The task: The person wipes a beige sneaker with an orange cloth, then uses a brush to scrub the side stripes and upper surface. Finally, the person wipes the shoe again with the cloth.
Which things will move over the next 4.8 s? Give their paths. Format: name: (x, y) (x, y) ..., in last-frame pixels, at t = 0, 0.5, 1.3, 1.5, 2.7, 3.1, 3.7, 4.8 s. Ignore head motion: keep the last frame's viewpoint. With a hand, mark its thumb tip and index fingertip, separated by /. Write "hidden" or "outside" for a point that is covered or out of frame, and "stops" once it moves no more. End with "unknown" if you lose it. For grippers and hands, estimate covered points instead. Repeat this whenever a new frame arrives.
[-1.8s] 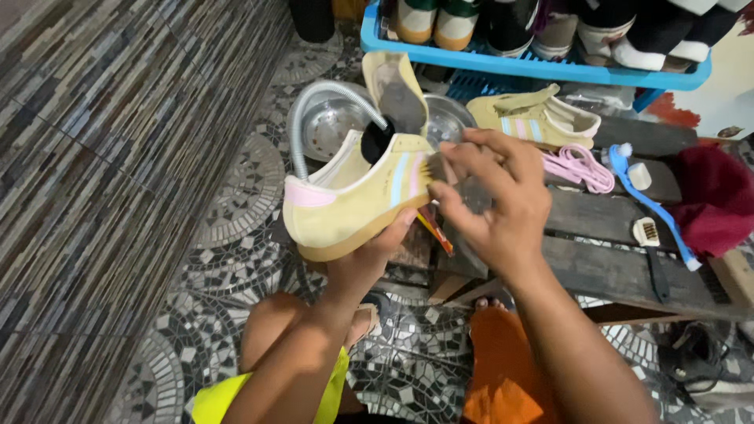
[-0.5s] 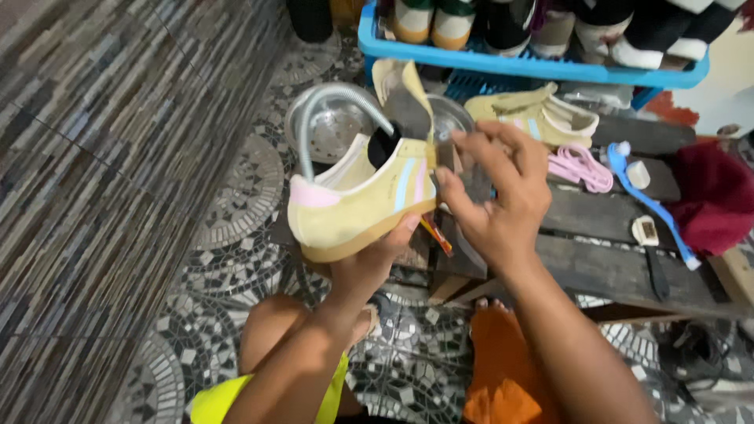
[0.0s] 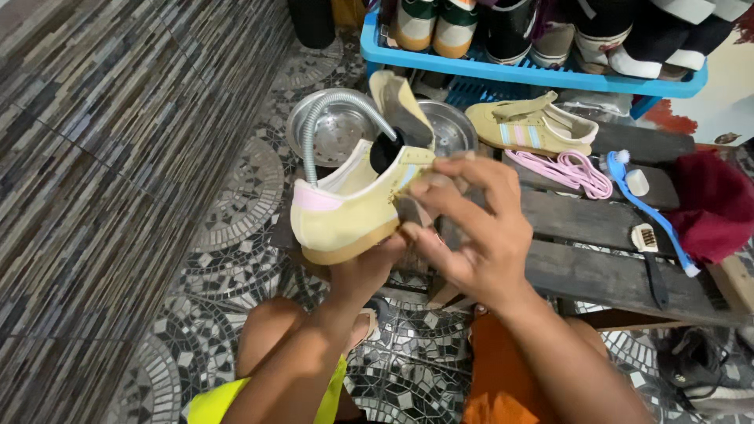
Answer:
wooden scrub brush: (426, 200) (462, 168) (436, 198) (461, 176) (432, 191) (449, 179) (439, 188) (458, 179)
left hand: (395, 211)/(390, 191) (410, 219)/(374, 182) (402, 217)/(369, 178) (401, 216)/(363, 174) (409, 217)/(367, 175) (411, 220)/(371, 180) (416, 228)/(379, 182) (406, 220)/(368, 174)
right hand: (414, 212)/(428, 180) (442, 174)/(456, 145) (416, 215)/(424, 188) (439, 185)/(448, 162) (419, 212)/(426, 184) (428, 194)/(442, 165) (426, 191)/(442, 158) (439, 181)/(457, 151)

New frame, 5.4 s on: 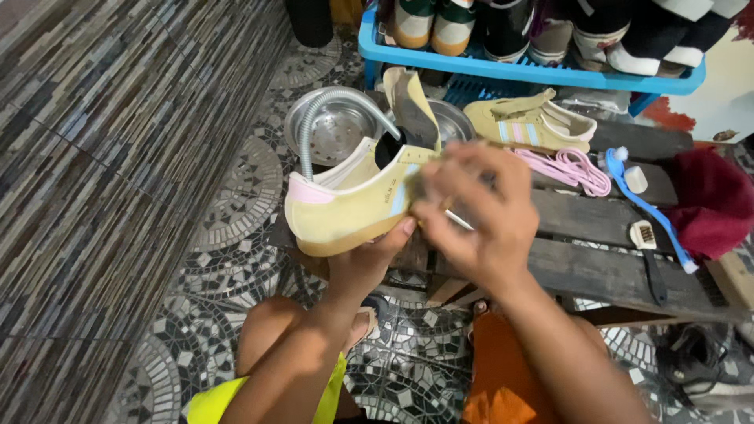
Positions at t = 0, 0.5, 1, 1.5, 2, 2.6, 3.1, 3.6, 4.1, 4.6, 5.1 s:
beige sneaker with pastel stripes: (366, 194) (365, 191) (365, 191) (367, 189) (366, 183) (361, 186) (361, 181) (364, 177) (354, 178) (348, 190) (345, 195)
wooden scrub brush: (434, 191) (436, 189) (456, 168) (424, 196) (432, 187) (433, 190) (438, 176) (503, 154) (481, 158) (435, 185) (442, 184)
left hand: (415, 222)/(383, 186) (396, 215)/(382, 189) (411, 220)/(387, 176) (405, 222)/(380, 184) (406, 214)/(388, 189) (399, 210)/(386, 184) (396, 220)/(364, 182) (391, 209)/(374, 172) (413, 211)/(391, 178) (396, 217)/(400, 197) (408, 213)/(387, 192)
right hand: (416, 195)/(430, 163) (421, 195)/(430, 169) (433, 183)/(447, 153) (407, 218)/(414, 183) (411, 208)/(420, 176) (411, 205)/(425, 181) (423, 197)/(438, 168) (516, 177)/(533, 140) (493, 176)/(515, 137) (409, 229)/(422, 192) (425, 200)/(434, 172)

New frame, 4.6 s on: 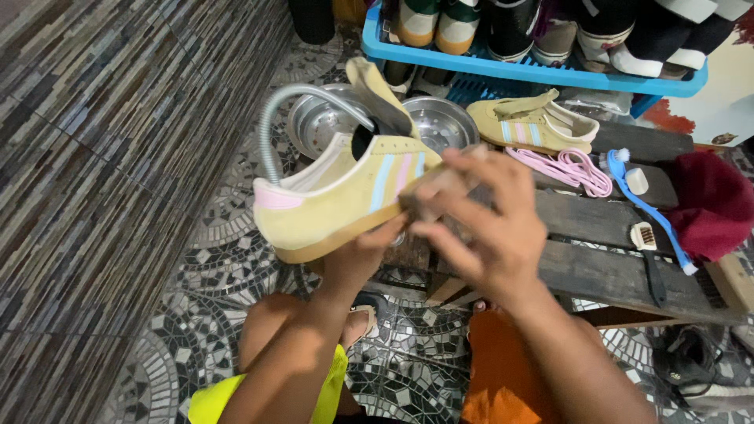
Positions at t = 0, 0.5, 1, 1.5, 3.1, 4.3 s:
wooden scrub brush: (441, 186) (448, 186) (432, 195) (455, 187) (479, 163) (461, 174)
left hand: (399, 218)/(403, 198) (411, 214)/(390, 193) (400, 213)/(391, 195) (412, 216)/(391, 193) (403, 216)/(370, 172) (402, 219)/(375, 176)
right hand: (415, 229)/(427, 193) (431, 201)/(440, 174) (415, 223)/(421, 190) (433, 198)/(442, 173) (465, 173)/(476, 145) (442, 186)/(454, 160)

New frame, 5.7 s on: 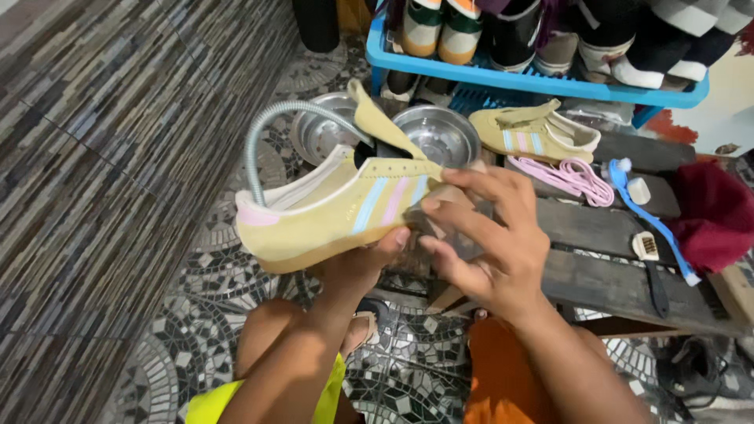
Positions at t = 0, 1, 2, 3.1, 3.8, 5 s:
wooden scrub brush: (441, 210) (443, 208) (448, 203) (470, 175) (461, 191) (459, 190)
left hand: (400, 232)/(366, 185) (399, 234)/(364, 191) (409, 245)/(381, 196) (400, 242)/(366, 189) (397, 237)/(362, 189) (397, 238)/(372, 188)
right hand: (431, 224)/(436, 202) (431, 235)/(434, 212) (445, 214)/(463, 185) (460, 189)/(474, 170) (449, 201)/(462, 178) (445, 205)/(455, 185)

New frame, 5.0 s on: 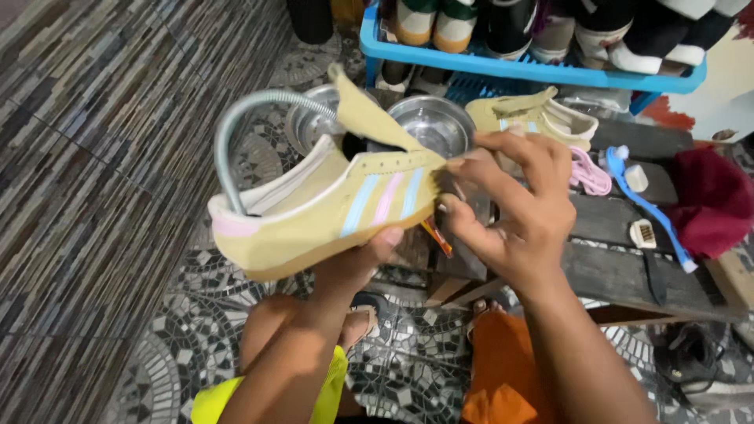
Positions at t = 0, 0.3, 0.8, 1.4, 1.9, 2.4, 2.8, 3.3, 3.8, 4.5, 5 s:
beige sneaker with pastel stripes: (333, 208) (329, 204) (338, 208) (335, 208) (333, 210) (333, 209) (332, 210) (328, 193) (339, 179) (357, 189) (361, 193)
wooden scrub brush: (457, 180) (457, 174) (438, 206) (439, 206) (454, 179) (437, 208) (438, 196) (529, 145) (475, 185) (483, 200) (483, 200)
left hand: (395, 230)/(368, 179) (395, 228)/(374, 171) (399, 231)/(368, 185) (398, 231)/(379, 179) (365, 290)/(385, 219) (396, 230)/(371, 181) (397, 230)/(372, 176) (362, 230)/(320, 168) (359, 219)/(333, 150) (367, 227)/(350, 159) (373, 228)/(366, 174)
right hand: (443, 196)/(453, 175) (439, 195)/(445, 178) (422, 229)/(427, 212) (429, 222)/(432, 203) (439, 197)/(445, 182) (421, 230)/(428, 219) (426, 217)/(433, 195) (593, 132)/(542, 124) (477, 199)/(485, 175) (486, 205)/(495, 188) (548, 344)/(534, 291)

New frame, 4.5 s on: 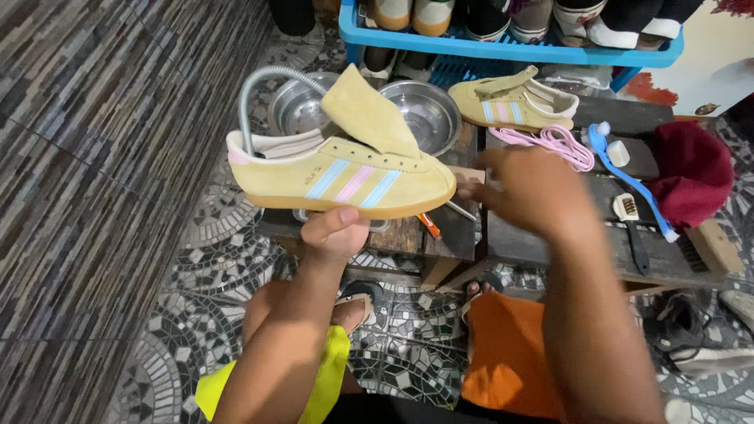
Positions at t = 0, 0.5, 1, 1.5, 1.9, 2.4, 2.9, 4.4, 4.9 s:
beige sneaker with pastel stripes: (342, 177) (346, 180) (361, 193) (328, 188) (309, 195) (319, 192) (319, 201) (325, 176) (322, 153)
orange cloth: (512, 357) (512, 357) (523, 362) (454, 215) (430, 201) (424, 201) (481, 281) (433, 244) (410, 167)
left hand: (354, 213)/(333, 147) (360, 214)/(350, 161) (373, 225)/(363, 167) (362, 216)/(338, 163) (364, 211)/(320, 155) (376, 215)/(323, 171) (375, 218)/(321, 179) (377, 213)/(328, 154) (344, 185)/(317, 130)
right hand: (470, 185)/(479, 169) (538, 318)/(523, 268) (569, 352)/(560, 346) (508, 200)/(459, 188) (443, 196)/(502, 153) (421, 191)/(446, 126) (449, 200)/(441, 185) (402, 193)/(417, 197) (411, 188)/(410, 159)

